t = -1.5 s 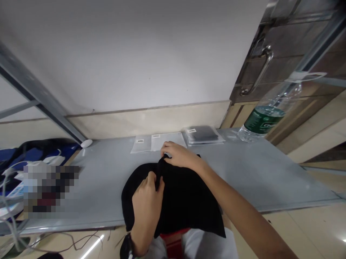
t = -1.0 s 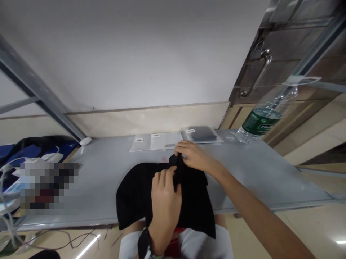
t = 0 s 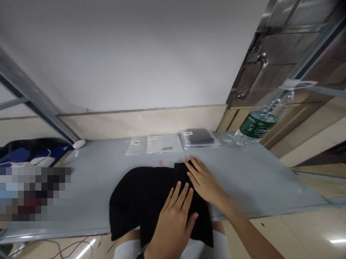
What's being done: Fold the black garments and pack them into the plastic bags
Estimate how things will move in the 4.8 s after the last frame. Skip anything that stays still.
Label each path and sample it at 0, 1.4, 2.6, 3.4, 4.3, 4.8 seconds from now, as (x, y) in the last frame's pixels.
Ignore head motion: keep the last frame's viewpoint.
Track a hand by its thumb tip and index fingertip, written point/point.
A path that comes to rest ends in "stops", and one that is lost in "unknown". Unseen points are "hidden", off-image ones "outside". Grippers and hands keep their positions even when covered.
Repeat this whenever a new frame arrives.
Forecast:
black garment: (187, 177) (183, 164) (188, 144) (176, 157) (182, 156) (181, 155)
translucent plastic bag with label: (163, 144) (163, 144) (163, 143) (170, 143) (164, 148) (169, 149)
left hand: (192, 211)/(196, 189) (180, 159)/(180, 152) (164, 142)/(166, 145) (164, 150)/(164, 151) (172, 157)/(172, 159) (177, 161)/(178, 165)

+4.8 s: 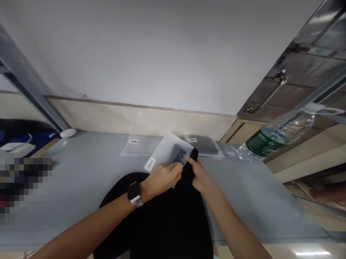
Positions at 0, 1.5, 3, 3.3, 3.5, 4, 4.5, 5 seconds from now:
black garment: (184, 164) (182, 159) hidden (179, 155) (180, 153) (178, 150) (183, 154) (182, 157)
translucent plastic bag with label: (170, 154) (172, 150) (171, 156) (174, 154) (177, 151) (175, 150) (183, 154) (183, 159)
left hand: (180, 170)/(180, 175) (180, 166)/(174, 164) (179, 173)/(179, 177) (184, 177)/(182, 180) (180, 164)/(177, 168) (186, 157)/(185, 159) (181, 151)/(175, 139) (183, 158)/(182, 157)

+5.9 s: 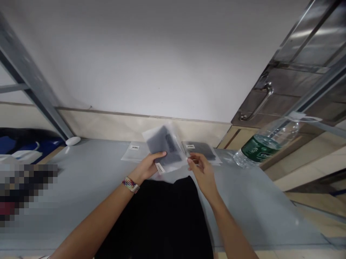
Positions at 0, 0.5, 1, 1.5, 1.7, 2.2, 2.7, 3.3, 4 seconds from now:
black garment: (164, 147) (175, 160) (177, 163) (178, 163) (180, 168) (209, 151) (201, 149) stops
translucent plastic bag with label: (165, 148) (175, 160) (177, 162) (178, 163) (179, 168) (210, 152) (201, 149) stops
left hand: (169, 154)/(169, 152) (158, 142)/(156, 136) (183, 158)/(184, 161) (164, 151)/(163, 153) (169, 154)/(170, 156) (158, 156)/(159, 145) (142, 187)/(147, 185) (116, 199)/(112, 205) (114, 210)/(105, 222)
right hand: (188, 159)/(188, 156) (195, 155)/(192, 156) (191, 159)/(187, 161) (199, 158)/(198, 151) (184, 172)/(182, 158) (210, 149)/(212, 147) (202, 149)/(204, 153) (185, 185)/(181, 180) (144, 172)/(132, 171)

